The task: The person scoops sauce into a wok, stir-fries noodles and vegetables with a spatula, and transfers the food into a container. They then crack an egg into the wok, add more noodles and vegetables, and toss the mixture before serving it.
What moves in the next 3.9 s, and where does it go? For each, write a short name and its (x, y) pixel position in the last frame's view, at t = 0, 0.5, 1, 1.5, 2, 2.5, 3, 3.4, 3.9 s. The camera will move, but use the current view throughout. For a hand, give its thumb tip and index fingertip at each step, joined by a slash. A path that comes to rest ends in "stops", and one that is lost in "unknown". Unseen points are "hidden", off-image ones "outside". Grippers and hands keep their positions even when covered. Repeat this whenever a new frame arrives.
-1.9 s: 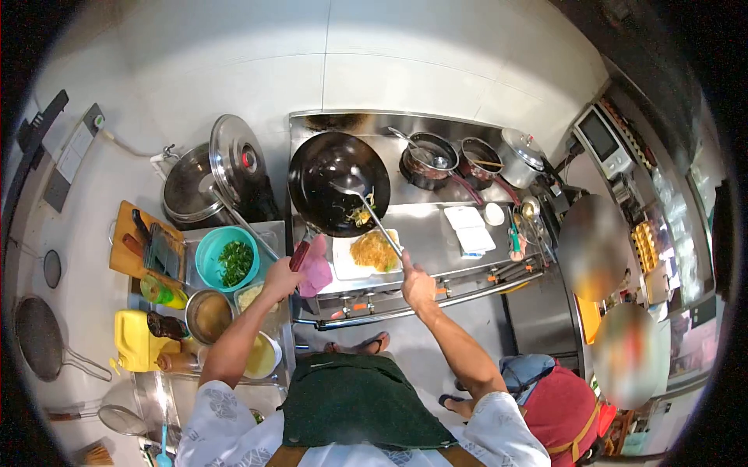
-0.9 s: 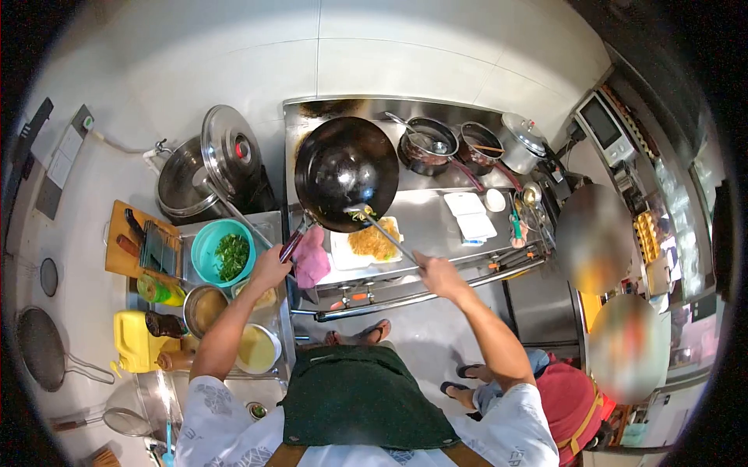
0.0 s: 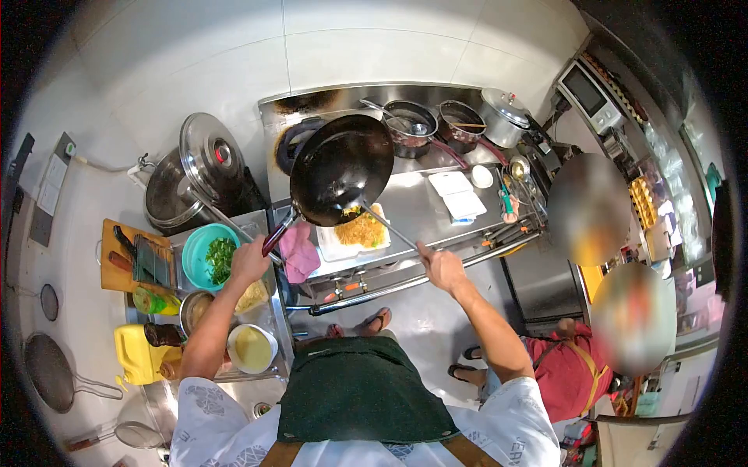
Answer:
black wok with red handle: (340, 172) (346, 176) (324, 170) (252, 218) (243, 214) (260, 149) (295, 139) (297, 125) (306, 126)
long metal spatula: (392, 229) (402, 238) (414, 246) (403, 253) (396, 234) (385, 237) (390, 154) (365, 150) (362, 148)
left hand: (266, 254)/(263, 245) (272, 260)/(268, 251) (276, 281)/(270, 274) (297, 349)/(294, 350) (292, 336)/(288, 336) (272, 239)/(270, 242) (282, 225)/(279, 226) (284, 204)/(281, 209) (319, 181)/(317, 186)
right hand: (427, 262)/(421, 244) (434, 277)/(429, 259) (440, 291)/(439, 275) (422, 291)/(422, 277) (427, 282)/(425, 270) (418, 283)/(417, 271) (413, 224)/(415, 203) (390, 202)/(393, 191) (381, 191)/(384, 184)

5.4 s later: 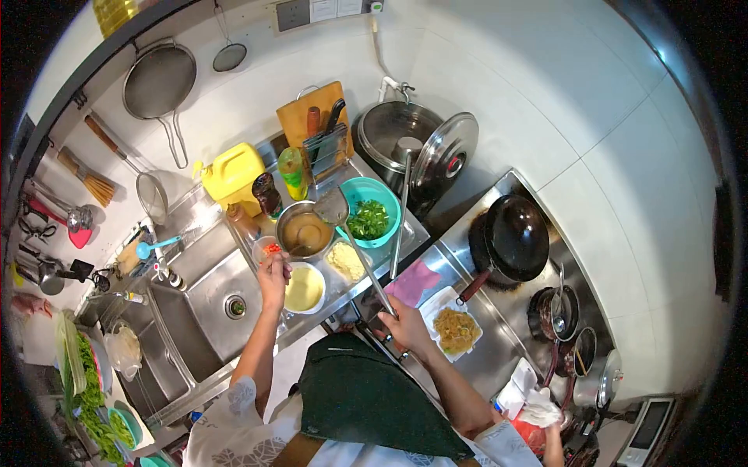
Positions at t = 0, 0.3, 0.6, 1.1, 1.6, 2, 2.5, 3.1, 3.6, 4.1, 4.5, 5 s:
long metal spatula: (359, 253) (348, 246) (341, 271) (454, 288) (537, 286) (544, 283) (516, 288) (435, 241) (500, 263) (541, 294) (531, 270) (542, 278)
small metal ladle: (292, 249) (286, 246) (292, 232) (445, 227) (526, 244) (534, 236) (521, 241) (372, 213) (298, 244) (310, 255) stops
left hand: (278, 254)/(288, 257) (267, 254)/(278, 257) (266, 244)/(277, 247) (431, 225)/(434, 231) (515, 262)/(517, 261) (514, 251)/(522, 251) (516, 238)/(518, 240) (349, 242)/(357, 235) (277, 250)/(285, 248) (283, 246)/(284, 245) (309, 286)/(288, 277) (392, 360)/(395, 351)
right hand: (382, 314)/(383, 298) (371, 300)/(374, 285) (363, 310)/(355, 301) (461, 338)/(457, 326) (517, 338)/(530, 325) (521, 329)/(534, 320) (513, 316)/(509, 310) (451, 300)/(443, 286) (502, 309)/(499, 299) (553, 318)/(550, 320) (543, 287)/(544, 291) (556, 296)/(558, 294)

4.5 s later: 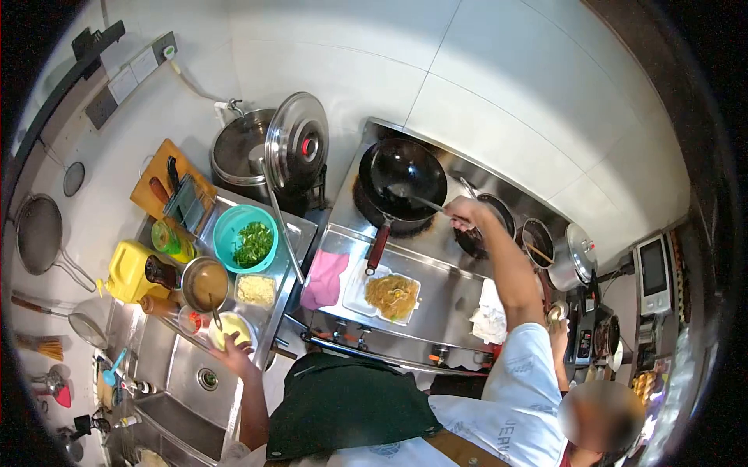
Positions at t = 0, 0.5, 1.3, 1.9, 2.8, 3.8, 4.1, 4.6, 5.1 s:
long metal spatula: (428, 203) (443, 204) (449, 192) (444, 190) (451, 197) (407, 232) stops
left hand: (226, 335)/(209, 336) (346, 354)/(345, 344) (354, 349)/(354, 350) (351, 346)/(352, 346) (356, 353)/(353, 344) (350, 347)/(352, 344) (350, 344)/(351, 342) (366, 361)/(370, 347) (430, 376)/(427, 374)
right hand: (446, 214)/(449, 217) (464, 215)/(466, 212) (471, 190)/(475, 196) (471, 160)/(478, 164) (471, 186)/(470, 189) (424, 283)/(434, 268) (435, 403)/(447, 396) (454, 449)/(458, 444) (585, 389)/(590, 386)

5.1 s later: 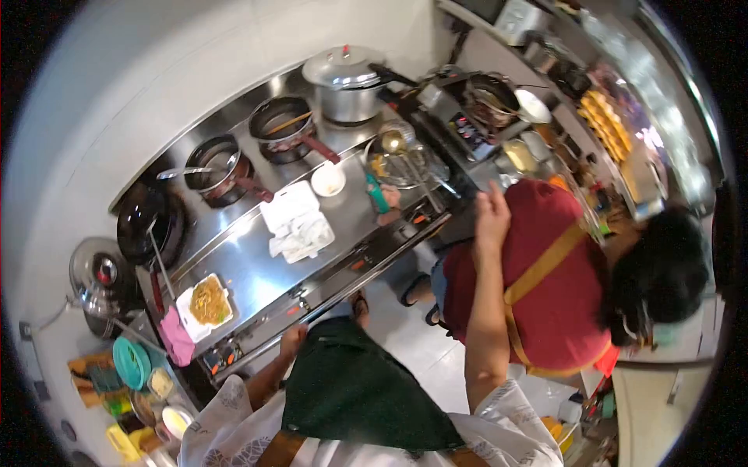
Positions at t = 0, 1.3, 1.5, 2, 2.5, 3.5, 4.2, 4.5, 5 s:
white egg: hidden hidden (624, 120) (615, 115) (600, 116) hidden (214, 345) (191, 448) (192, 447)
left hand: (304, 329)/(304, 328) (353, 214)/(346, 191) (370, 217)/(356, 201) (393, 221)/(377, 203) (348, 262)/(336, 255) (380, 294)/(365, 287) (325, 405)/(316, 403) (319, 429)/(315, 430) (271, 450)/(270, 450)
right hand: (481, 195)/(489, 182) (611, 150)/(613, 148) (622, 119)/(624, 118) (617, 116)/(618, 111) (605, 109)/(602, 108) (539, 96)/(536, 94) (221, 349)/(220, 344) (196, 453)/(196, 451) (185, 450)/(194, 450)

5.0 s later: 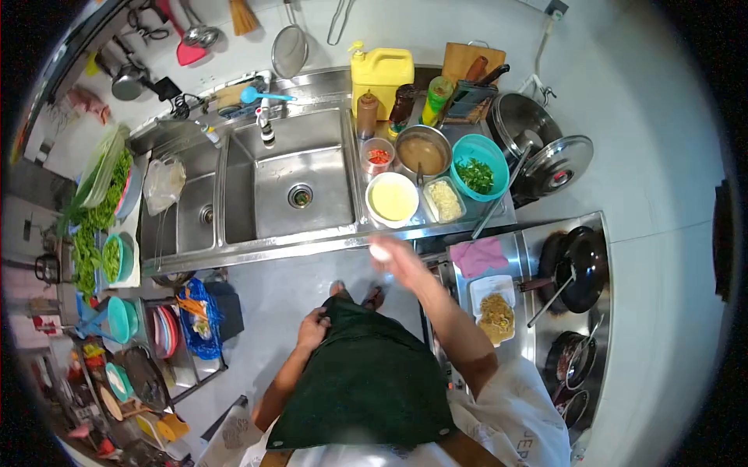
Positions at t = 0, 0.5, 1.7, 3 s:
white egg: (380, 251) (417, 252) (511, 272) (599, 286)
left hand: (326, 319)/(322, 309) (315, 254)/(318, 246) (506, 272)/(520, 271) (600, 280)/(599, 278)
right hand: (379, 236)/(370, 242) (413, 250)/(426, 249) (509, 278)/(509, 265) (604, 289)/(603, 286)

